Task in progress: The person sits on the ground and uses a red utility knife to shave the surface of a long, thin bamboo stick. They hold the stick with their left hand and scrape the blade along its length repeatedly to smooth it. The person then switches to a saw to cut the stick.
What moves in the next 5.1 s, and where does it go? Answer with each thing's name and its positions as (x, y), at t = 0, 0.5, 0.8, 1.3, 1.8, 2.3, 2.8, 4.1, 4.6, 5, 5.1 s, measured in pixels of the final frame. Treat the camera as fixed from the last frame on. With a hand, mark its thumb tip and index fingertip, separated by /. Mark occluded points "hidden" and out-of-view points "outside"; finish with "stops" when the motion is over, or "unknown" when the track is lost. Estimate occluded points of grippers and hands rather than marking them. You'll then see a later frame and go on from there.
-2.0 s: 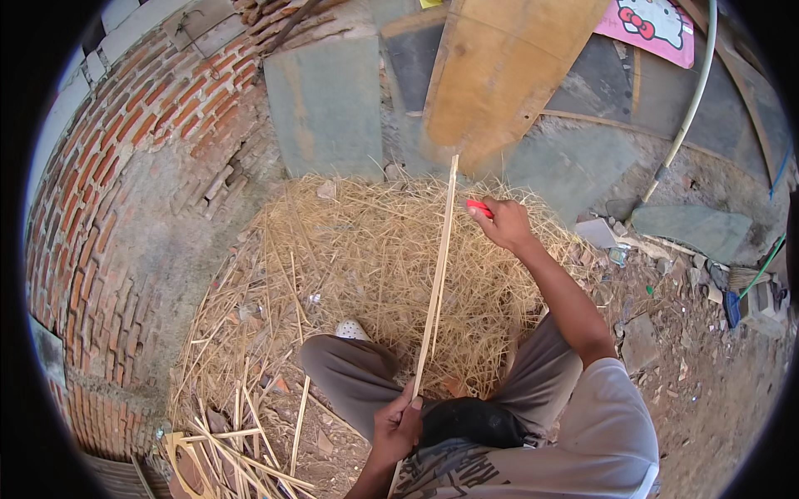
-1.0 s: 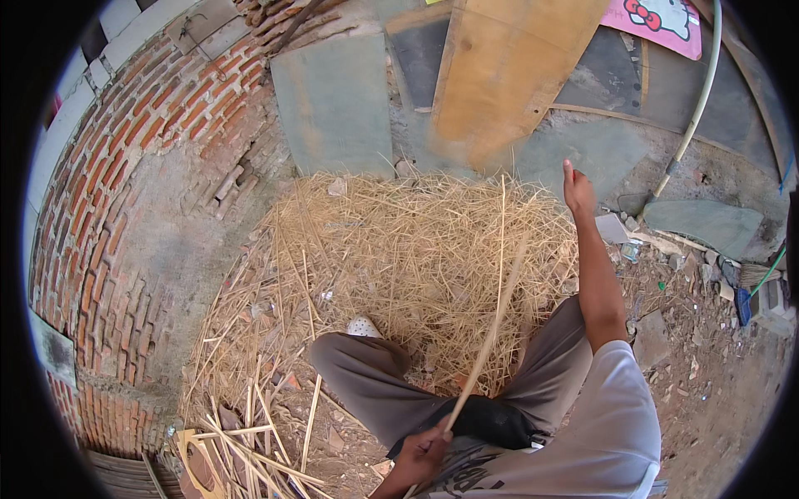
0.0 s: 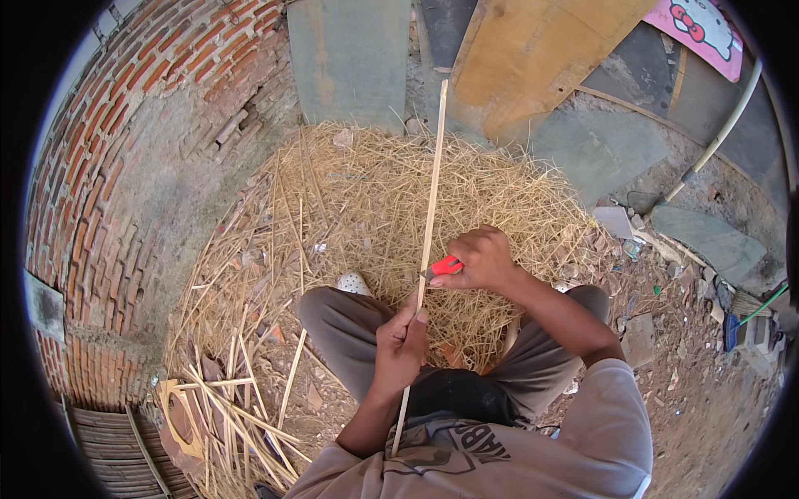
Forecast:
long thin bamboo stick: (426, 259) (438, 273) (450, 290) (455, 310) (437, 326) (448, 275) (446, 282) (446, 287) (471, 304) (519, 351) (432, 302)
red utility knife: (447, 266) (463, 231) (494, 185) (512, 170) (590, 170) (518, 205) (519, 198) (503, 208) (536, 178) (593, 170) (589, 199)
left hand: (424, 316)/(420, 288) (431, 327)/(436, 302) (436, 357)/(438, 329) (431, 389)/(435, 363) (400, 401)/(403, 380) (424, 351)/(431, 327) (421, 361)/(427, 338) (420, 363)/(426, 341) (435, 384)/(440, 361) (433, 411)/(442, 390) (407, 390)/(414, 371)
right hand: (431, 286)/(462, 259) (448, 246)/(479, 230) (478, 190)/(504, 189) (497, 172)/(520, 172) (561, 160)/(574, 176) (507, 210)/(526, 211) (508, 203)/(526, 202) (493, 217)/(511, 213) (525, 181)/(542, 183) (578, 164)/(587, 180) (585, 188)/(594, 204)

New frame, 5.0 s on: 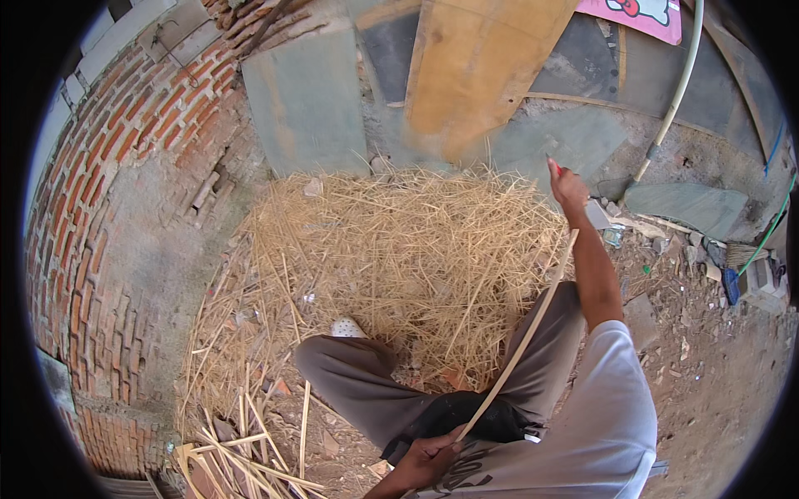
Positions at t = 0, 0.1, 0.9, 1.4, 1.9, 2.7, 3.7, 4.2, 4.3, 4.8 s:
long thin bamboo stick: (513, 363) (420, 332) (384, 314) (399, 316) (442, 335) (386, 305) (400, 311) (439, 344) (440, 344) (390, 303)
red utility knife: (557, 172) (559, 201) (412, 319) (419, 273) (492, 183) (410, 317) (418, 285) (481, 188) (485, 185) (497, 187)
left hand: (441, 434)/(446, 413) (412, 419)/(415, 400) (389, 362)/(401, 341) (400, 366)/(409, 349) (425, 405)/(435, 388) (392, 347)/(398, 327) (407, 367)/(408, 344) (427, 424)/(434, 401) (426, 425)/(431, 404) (396, 386)/(395, 364)
right hand: (541, 170)/(554, 182) (553, 191)/(565, 205) (401, 340)/(423, 312) (407, 282)/(438, 268) (480, 179)/(499, 179) (401, 338)/(424, 316) (406, 302)/(434, 283) (466, 192)/(489, 190) (471, 190)/(493, 185) (479, 180)/(496, 205)

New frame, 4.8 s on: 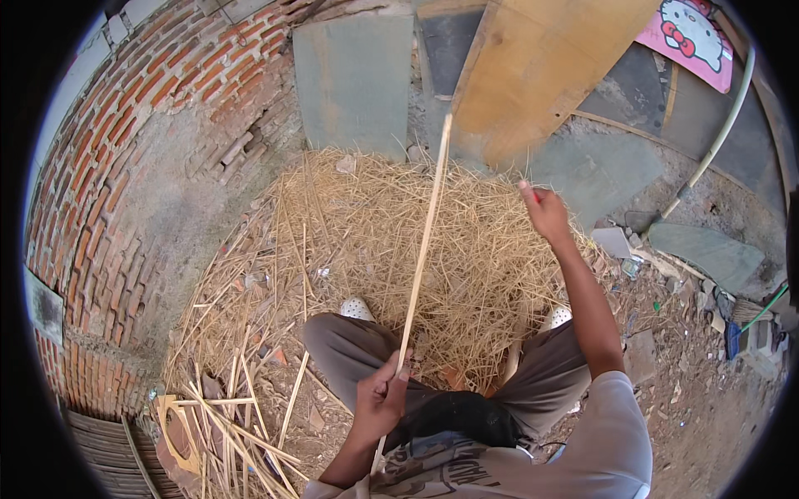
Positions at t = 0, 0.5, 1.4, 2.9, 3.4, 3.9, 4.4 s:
long thin bamboo stick: (416, 289) (455, 285) (349, 322) (430, 284) (438, 296) (450, 329) (412, 321)
red utility knife: (534, 196) (488, 215) (626, 209) (451, 279) (460, 274) (514, 203) (559, 198)
left hand: (406, 373)/(409, 351) (437, 363)/(443, 346) (341, 393)/(353, 389) (427, 322)/(439, 316) (432, 341)/(442, 332) (426, 396)/(437, 387) (395, 390)/(405, 383)
right hand: (520, 186)/(530, 213) (468, 212)/(469, 240) (618, 198)/(616, 213) (436, 299)/(468, 283) (444, 291)/(476, 270) (497, 209)/(524, 213) (548, 185)/(559, 205)

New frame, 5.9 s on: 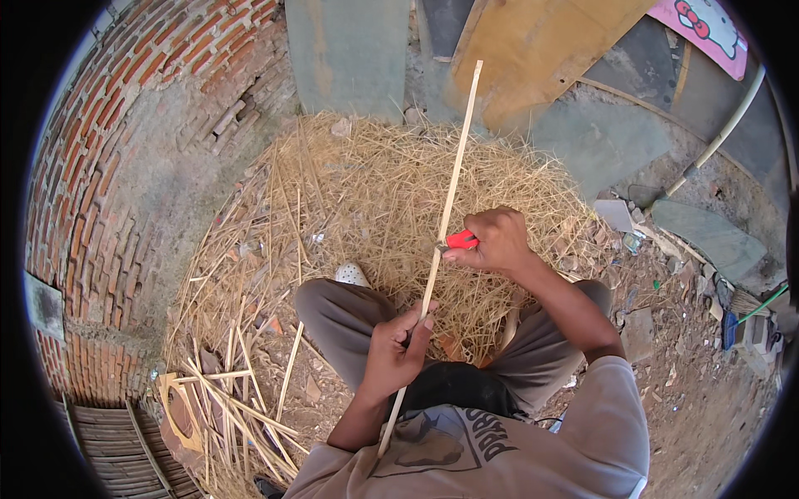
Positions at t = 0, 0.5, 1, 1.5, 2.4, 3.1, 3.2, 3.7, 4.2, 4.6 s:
long thin bamboo stick: (437, 256) (430, 265) (446, 268) (434, 273) (448, 286) (422, 310) (427, 299) (455, 306) (415, 294) (405, 277)
red utility knife: (461, 241) (445, 272) (479, 211) (459, 243) (504, 182) (557, 162) (513, 173) (552, 166) (540, 162) (422, 293)
left hand: (429, 323)/(436, 304) (417, 331)/(432, 319) (423, 344)/(438, 333) (416, 346)/(431, 334) (421, 376)/(431, 361) (398, 386)/(405, 374) (403, 372)/(412, 359) (420, 377)/(428, 362) (400, 363)/(410, 349) (398, 328)/(400, 311)
right hand: (444, 259)/(478, 238) (431, 288)/(464, 266) (457, 221)/(488, 220) (438, 258)/(470, 250) (483, 185)/(509, 190) (547, 144)/(550, 178) (506, 159)/(504, 189) (538, 149)/(529, 158) (525, 162)/(538, 176) (410, 304)/(439, 283)

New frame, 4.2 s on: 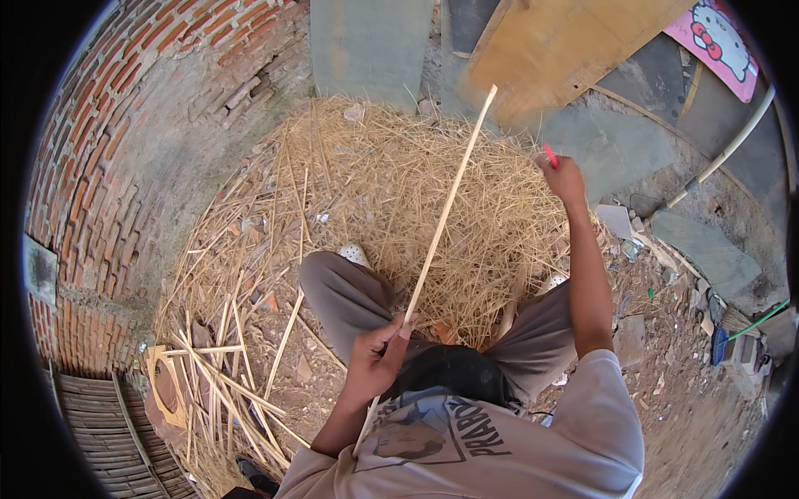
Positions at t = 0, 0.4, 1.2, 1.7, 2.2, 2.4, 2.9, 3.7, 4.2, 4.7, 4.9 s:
long thin bamboo stick: (426, 268) (418, 250) (438, 267) (457, 292) (421, 243) (429, 237) (436, 239) (449, 272) (449, 318) (433, 263) (437, 275)
red utility knife: (552, 158) (432, 269) (478, 198) (537, 157) (527, 182) (460, 246) (455, 247) (516, 168) (570, 148) (520, 185) (512, 175)
left hand: (406, 335)/(416, 323) (407, 300)/(410, 284) (423, 319)/(424, 320) (416, 365)/(417, 367) (402, 293)/(413, 283) (417, 279)/(428, 268) (430, 285)/(436, 271) (415, 347)/(408, 354) (408, 373)/(407, 379) (401, 332)/(401, 350) (400, 346)/(395, 360)
right hand: (537, 156)/(549, 172) (420, 278)/(449, 261) (461, 204)/(490, 203) (534, 142)/(553, 154) (512, 171)/(522, 194) (442, 258)/(473, 247) (438, 263)/(473, 248) (500, 168)/(527, 177) (561, 138)/(575, 156) (508, 184)/(526, 191) (500, 177)/(520, 183)

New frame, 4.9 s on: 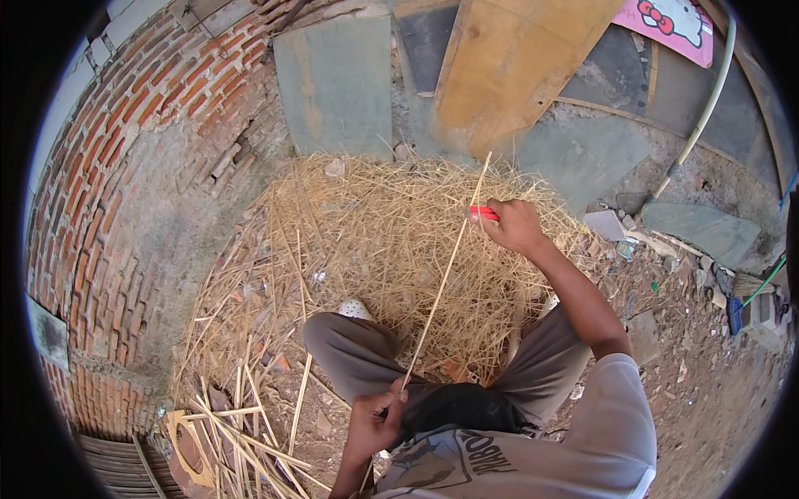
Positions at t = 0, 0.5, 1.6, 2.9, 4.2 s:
long thin bamboo stick: (427, 324) (405, 369) (430, 306) (412, 282) (446, 304)
red utility knife: (484, 213) (588, 186) (457, 255) (433, 301) (489, 197)
left hand: (402, 395)/(401, 408) (383, 444)/(389, 449) (424, 361)/(431, 347) (415, 333)/(421, 315) (427, 380)/(438, 363)
right hand: (472, 219)/(494, 219) (582, 168)/(585, 189) (441, 268)/(469, 257) (420, 320)/(445, 297) (479, 189)/(498, 208)

